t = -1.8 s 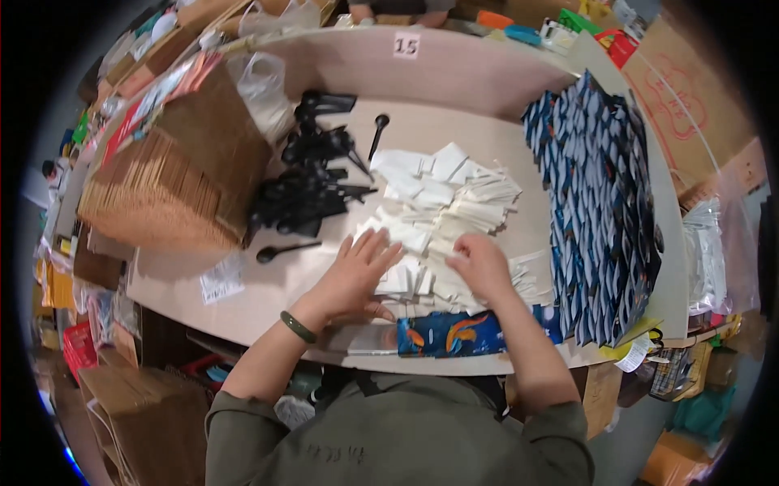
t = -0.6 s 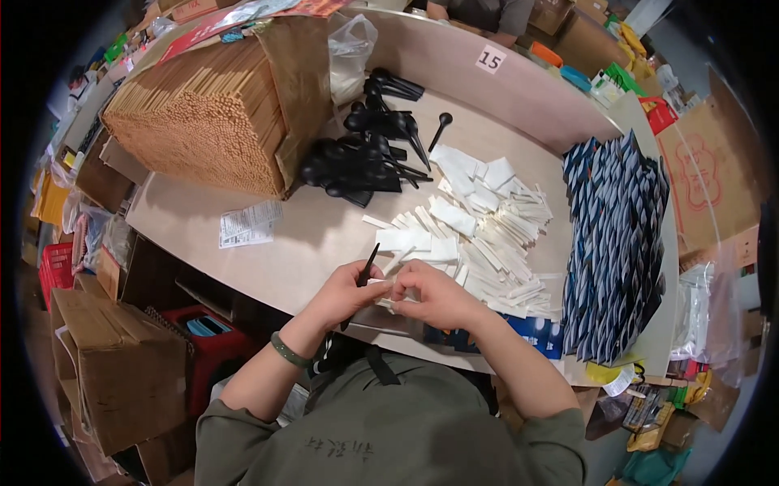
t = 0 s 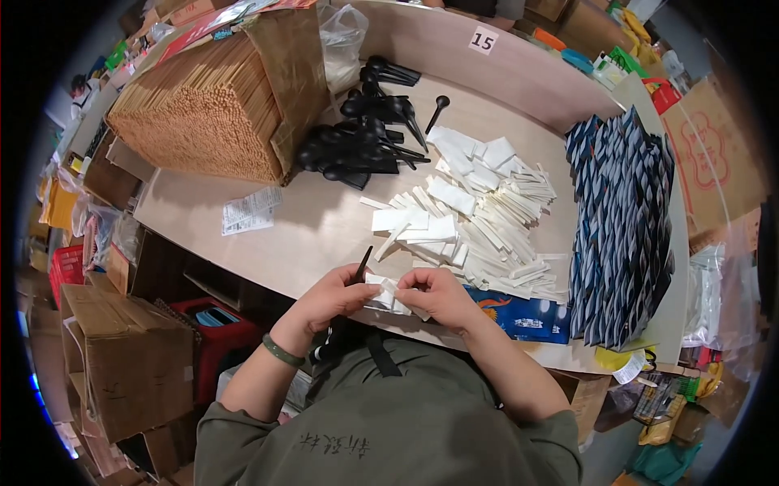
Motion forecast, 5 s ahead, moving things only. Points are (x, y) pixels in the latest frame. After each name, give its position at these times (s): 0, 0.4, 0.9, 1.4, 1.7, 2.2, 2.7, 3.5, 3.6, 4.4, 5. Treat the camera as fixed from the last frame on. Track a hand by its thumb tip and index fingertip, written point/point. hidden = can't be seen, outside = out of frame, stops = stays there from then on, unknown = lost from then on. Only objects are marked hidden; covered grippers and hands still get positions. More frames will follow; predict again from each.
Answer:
metal loading tray: (385, 286) (385, 286) (385, 286) (385, 286) (385, 286) (385, 286) (385, 286) (385, 286) (385, 286) (371, 266) (400, 275)
blue printed pouch: (505, 313) (505, 313) (505, 313) (505, 313) (505, 313) (506, 311) (509, 314) (515, 306) (511, 307) (492, 328) (638, 314)
black plastic spoon: (360, 270) (365, 275) (352, 276) (360, 282) (332, 262) (395, 296) (382, 284) (382, 284) (382, 284) hidden hidden
white napkin with wrapped toothpick: (386, 293) (391, 297) (383, 297) (381, 291) (378, 282) (406, 282) (406, 282) (406, 282) (406, 282) hidden hidden
pair of wooden chopsticks: hidden hidden hidden hidden hidden hidden hidden (183, 114) (236, 194) (401, 276) hidden
left hand: (376, 287)/(374, 283) (381, 291)/(382, 289) (370, 290)/(363, 295) (369, 294)/(356, 294) (345, 275)/(336, 270) (391, 298)/(391, 292) (218, 84)/(223, 75) (175, 172)/(178, 175) (210, 216)/(216, 219) (397, 293)/(389, 266) (368, 297)/(356, 274)
right hand: (396, 297)/(397, 297) (400, 298)/(399, 297) (393, 301)/(395, 299) (394, 289)/(398, 287) (390, 292)/(392, 285) (430, 322)/(440, 307) (406, 313)/(395, 291) (421, 319)/(415, 293) (419, 320)/(412, 295) (417, 321)/(427, 299) (470, 289)/(483, 289)

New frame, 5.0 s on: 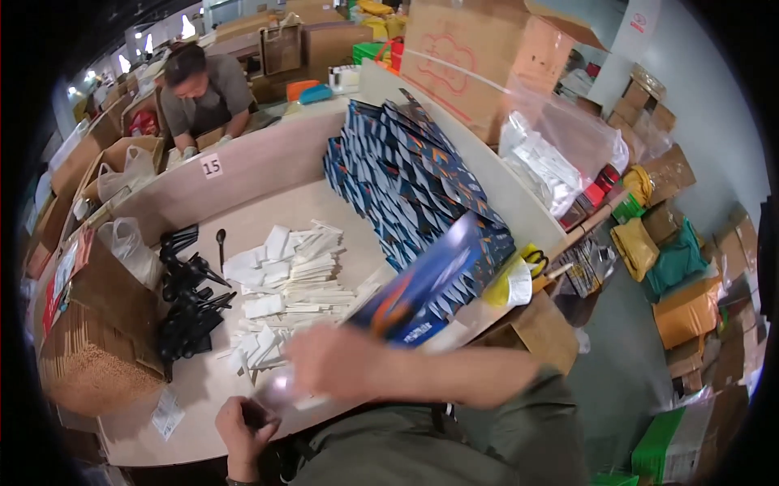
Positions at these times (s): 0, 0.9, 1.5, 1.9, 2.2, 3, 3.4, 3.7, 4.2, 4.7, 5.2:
metal loading tray: (274, 392) (301, 350) (299, 410) (281, 415) stops
blue printed pouch: (388, 347) (394, 347) (378, 355) (370, 359) (370, 359) (370, 359) (370, 359) (370, 359) (374, 356) stops
black plastic spoon: hidden hidden hidden hidden hidden hidden hidden hidden hidden (268, 409) (295, 411)
white napkin with wrapped toothpick: hidden hidden hidden (243, 361) (263, 347) (281, 405) (283, 410) (283, 409) (290, 405) stops
bunch of black plastic spoons: (189, 324) (189, 324) (189, 324) (189, 324) (189, 326) (194, 332) (194, 342) stops
left hand: (277, 421)/(254, 412) (293, 395)/(274, 371) (309, 426)/(290, 394) (228, 403)/(221, 395) (197, 351)/(193, 339) (213, 349)/(205, 346) (214, 376)/(202, 369) (220, 368)/(210, 365) (201, 376)/(198, 375) (251, 412)/(248, 404) (164, 366)/(159, 357)
right hand: (302, 373)/(313, 365) (335, 384)/(352, 380) (312, 397)/(319, 393) (262, 373)/(257, 371) (272, 342)/(274, 341) (297, 405)/(300, 401) (301, 409)/(296, 405) (311, 396)/(302, 389) (330, 381)/(325, 376) (330, 393)/(323, 382) (331, 415)/(306, 404)

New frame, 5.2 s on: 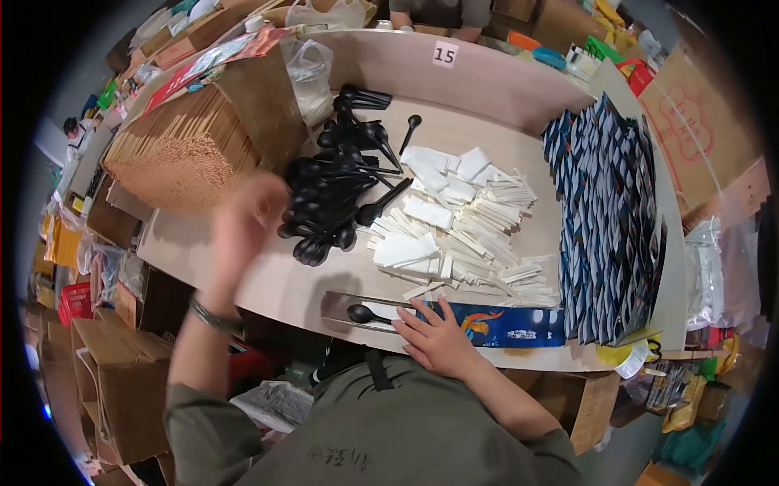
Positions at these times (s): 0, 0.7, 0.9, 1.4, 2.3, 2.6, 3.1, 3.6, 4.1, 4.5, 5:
metal loading tray: (363, 312) (363, 312) (363, 312) (364, 319) (368, 282) (442, 325) (406, 317) (396, 323) (373, 320) stops
blue printed pouch: (492, 326) (498, 331) (497, 328) (474, 343) (620, 284) hidden hidden hidden hidden hidden hidden
blue printed pouch: hidden hidden hidden (507, 333) (507, 333) (507, 333) (512, 328) (506, 330) (480, 330) stops
white napkin with wrapped toothpick: hidden hidden hidden hidden hidden hidden hidden hidden hidden (403, 259) (373, 322)
pair of wooden chopsticks: hidden hidden (278, 228) (381, 317) hidden hidden hidden hidden hidden hidden hidden
left hand: (280, 208)/(282, 195) (176, 155)/(177, 149) (247, 273)/(253, 270) (363, 320)/(353, 309) (359, 320)/(340, 303) (410, 374)/(426, 341) (378, 347)/(373, 310) (387, 346)/(400, 305) (320, 277)/(318, 261) (325, 254)/(321, 244) (323, 247)/(316, 242)
right hand: (408, 349)/(396, 326) (407, 352)/(394, 331) (414, 344)/(398, 329) (403, 353)/(393, 331) (517, 272)/(524, 271) (481, 360)/(485, 336) (434, 329)/(450, 332) (437, 315)/(445, 319) (449, 251)/(452, 249) (423, 251)/(424, 257) (402, 322)/(407, 320)

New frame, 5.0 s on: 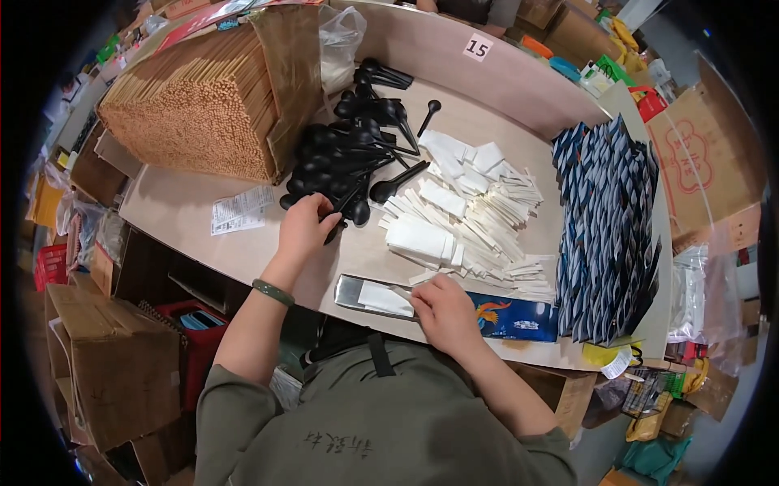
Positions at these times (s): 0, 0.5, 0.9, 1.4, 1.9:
black plastic spoon: hidden (356, 249) (366, 271) (379, 299) (377, 289)
left hand: (332, 215)/(326, 208) (346, 256)/(345, 246) (333, 227)/(341, 218) (371, 280)/(380, 274) (237, 63)/(234, 65)
right hand: (412, 301)/(416, 300) (438, 315)/(446, 294) (426, 326)/(437, 301) (414, 329)/(406, 310) (413, 321)/(406, 300)

